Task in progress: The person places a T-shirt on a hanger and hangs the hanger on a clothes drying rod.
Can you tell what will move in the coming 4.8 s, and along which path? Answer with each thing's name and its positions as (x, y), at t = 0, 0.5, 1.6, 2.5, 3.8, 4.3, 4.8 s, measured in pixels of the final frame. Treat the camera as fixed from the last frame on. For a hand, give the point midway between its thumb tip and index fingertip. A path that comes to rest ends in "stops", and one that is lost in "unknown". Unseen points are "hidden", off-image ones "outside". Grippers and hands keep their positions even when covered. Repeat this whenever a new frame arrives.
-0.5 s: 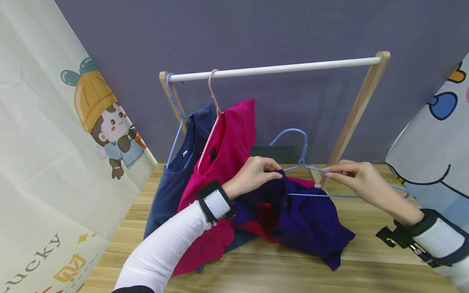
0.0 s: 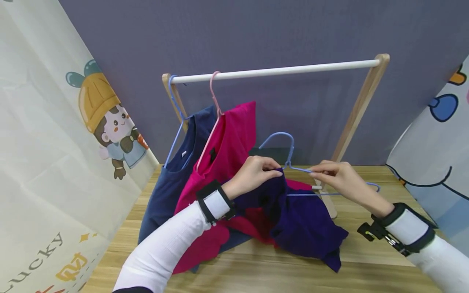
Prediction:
dark purple T-shirt: (297, 215) (294, 214) (287, 209) (304, 201) (327, 193) (324, 201) (333, 211)
light blue hanger: (288, 168) (283, 167) (278, 162) (269, 163) (293, 161) (300, 158) (303, 165)
left hand: (285, 172) (283, 169) (277, 165) (268, 167) (292, 162) (297, 159) (300, 165)
right hand: (314, 174) (306, 170) (292, 242) (375, 202) (356, 156) (331, 163) (338, 193)

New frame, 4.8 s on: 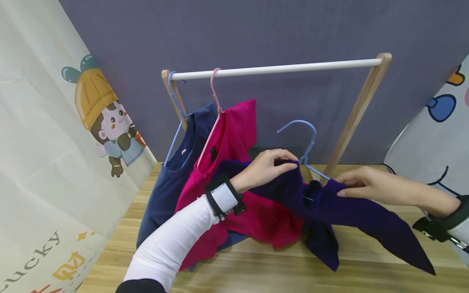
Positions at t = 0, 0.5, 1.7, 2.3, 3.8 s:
dark purple T-shirt: (333, 210) (324, 222) hidden (353, 173) (339, 181)
light blue hanger: (304, 164) (311, 173) hidden (361, 92) (338, 111)
left hand: (300, 164) (294, 171) (266, 148) (267, 160) (273, 179)
right hand: (338, 193) (356, 222) unknown

